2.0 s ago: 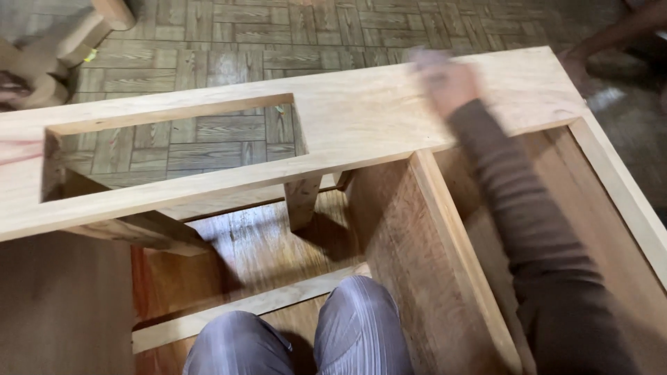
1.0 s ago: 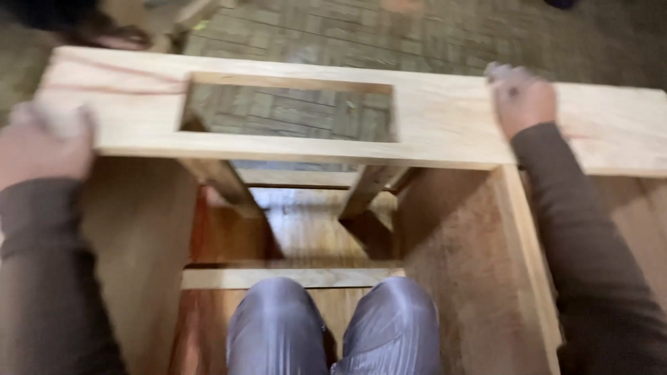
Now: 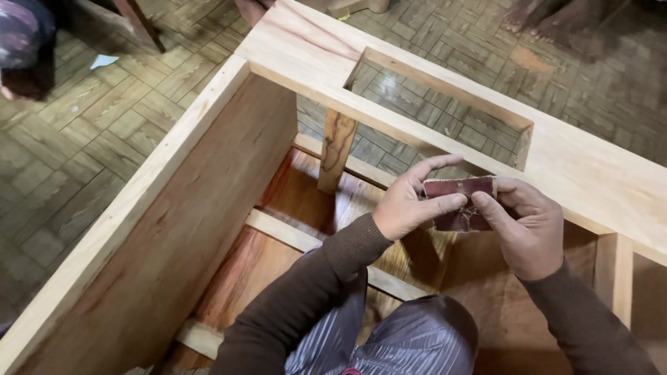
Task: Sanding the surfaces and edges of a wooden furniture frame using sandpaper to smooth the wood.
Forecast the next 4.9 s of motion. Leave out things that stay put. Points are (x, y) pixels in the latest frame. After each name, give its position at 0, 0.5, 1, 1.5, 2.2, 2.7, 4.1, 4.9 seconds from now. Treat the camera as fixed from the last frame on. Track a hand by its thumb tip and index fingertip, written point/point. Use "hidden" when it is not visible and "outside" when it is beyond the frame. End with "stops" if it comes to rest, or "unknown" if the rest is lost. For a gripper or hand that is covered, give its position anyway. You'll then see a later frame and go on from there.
folded reddish-brown sandpaper: (460, 203) (287, 130) (193, 165) (219, 115) (192, 127) (222, 96) (205, 96) (142, 190)
left hand: (462, 203)/(464, 163) (252, 161)/(294, 122) (172, 189)/(186, 146) (211, 135)/(208, 99) (183, 142)/(190, 113) (206, 119)/(220, 88) (201, 121)/(209, 98) (134, 214)/(142, 178)
right hand: (478, 197)/(478, 188) (475, 199)/(466, 186) (433, 235)/(426, 205) (453, 218)/(447, 190) (457, 234)/(450, 207) (454, 175)/(444, 165) (442, 120)/(447, 160) (441, 122)/(446, 157)

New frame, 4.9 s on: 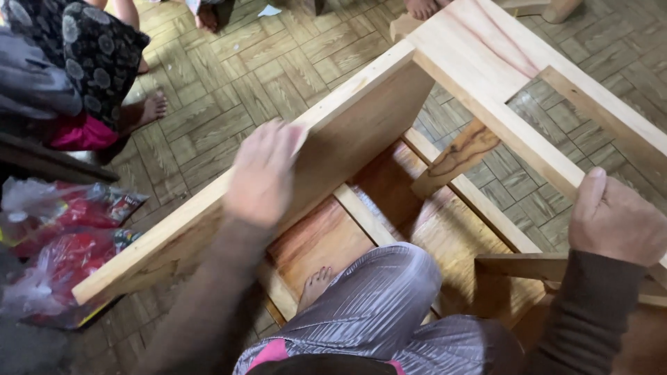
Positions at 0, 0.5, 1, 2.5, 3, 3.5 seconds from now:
folded reddish-brown sandpaper: (293, 139) (375, 87) (379, 71) (183, 226) (277, 151) (281, 143)
left hand: (280, 157)/(297, 129) (352, 103)/(382, 76) (360, 97)/(382, 75) (178, 238)/(185, 209) (277, 161)/(275, 139) (283, 152)/(294, 130)

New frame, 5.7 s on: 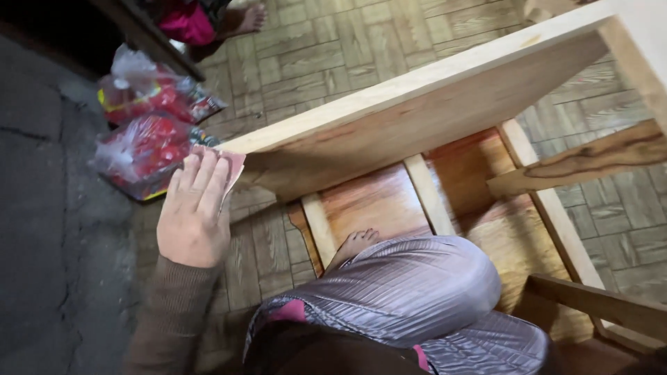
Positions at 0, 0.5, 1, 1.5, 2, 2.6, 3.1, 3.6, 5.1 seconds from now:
folded reddish-brown sandpaper: (229, 169) (365, 94) (233, 150) (555, 45) (421, 94) (588, 16) (387, 133) (220, 156) outside
left hand: (230, 188)/(228, 157) (348, 114)/(361, 86) (236, 179)/(247, 146) (533, 64)/(554, 47) (394, 118)/(445, 83) (556, 41)/(573, 26) (369, 149)/(403, 129) (229, 176)/(211, 153) outside

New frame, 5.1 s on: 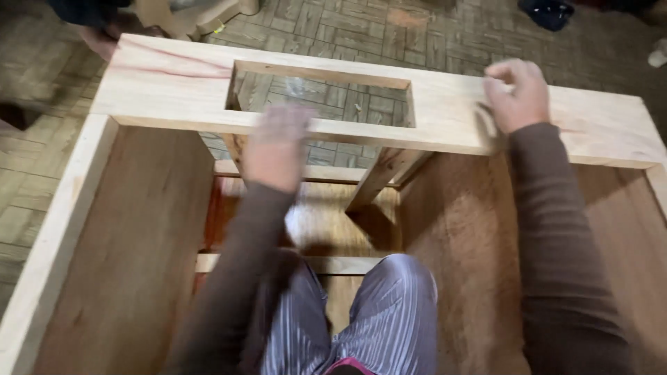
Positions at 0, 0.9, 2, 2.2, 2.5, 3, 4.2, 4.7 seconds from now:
folded reddish-brown sandpaper: (295, 115) (403, 127) (317, 113) (271, 107) (430, 182) (581, 279) (603, 345) (590, 328)
left hand: (290, 132)/(310, 111) (386, 149)/(405, 121) (320, 140)/(323, 107) (274, 122)/(278, 97) (411, 192)/(433, 166) (565, 279)/(582, 272) (577, 346)/(604, 340) (555, 322)/(585, 314)
right hand: (494, 83)/(490, 79) (499, 109)/(505, 104) (500, 110)/(504, 98) (501, 113)/(504, 101) (510, 113)/(508, 102) (620, 160)/(615, 145) (601, 281)/(591, 260) (612, 286)/(601, 265)

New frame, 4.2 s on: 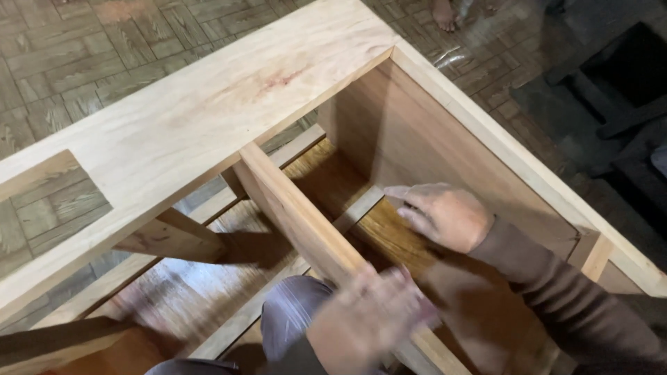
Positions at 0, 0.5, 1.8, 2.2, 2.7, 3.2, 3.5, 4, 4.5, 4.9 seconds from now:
folded reddish-brown sandpaper: (415, 300) (402, 285) (401, 307) (358, 299) (333, 252) (270, 191) (284, 212) (271, 190) outside (343, 290)
left hand: (399, 318)/(412, 297) (374, 305)/(393, 273) (393, 323)/(400, 296) (331, 324)/(350, 294) (48, 260)/(40, 263) (20, 235)/(15, 307) (11, 253)/(26, 283) (14, 242)/(12, 297) (8, 241)/(2, 314) (10, 243)/(9, 310)
right hand: (400, 212)/(386, 192) (411, 208)/(397, 190) (394, 280)/(372, 227) (364, 322)/(349, 278) (367, 270)/(345, 252) (288, 208)/(262, 189) (300, 231)/(278, 210) (294, 206)/(264, 190) outside (356, 311)/(338, 287)

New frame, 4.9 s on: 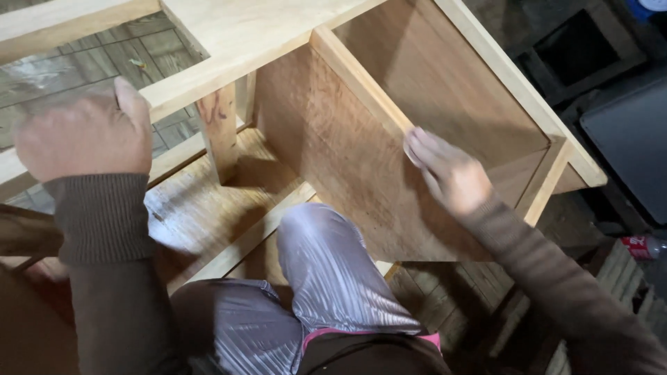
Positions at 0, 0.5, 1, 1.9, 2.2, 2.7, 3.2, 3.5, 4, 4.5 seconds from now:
folded reddish-brown sandpaper: (414, 146) (493, 239) (437, 99) outside (194, 60) (243, 29) outside (174, 79) outside (52, 123)
left hand: (109, 78)/(109, 146) (110, 87)/(103, 150) (122, 81)/(110, 146) (120, 92)/(118, 123) (117, 91)/(119, 127) (110, 88)/(112, 112) outside outside outside outside
right hand: (422, 163)/(410, 142) (505, 252)/(489, 236) (461, 114)/(436, 94) (305, 3)/outside (205, 80)/(194, 62) (241, 37)/(233, 30) (61, 170)/outside (186, 93)/(173, 79) outside (59, 136)/(44, 131)

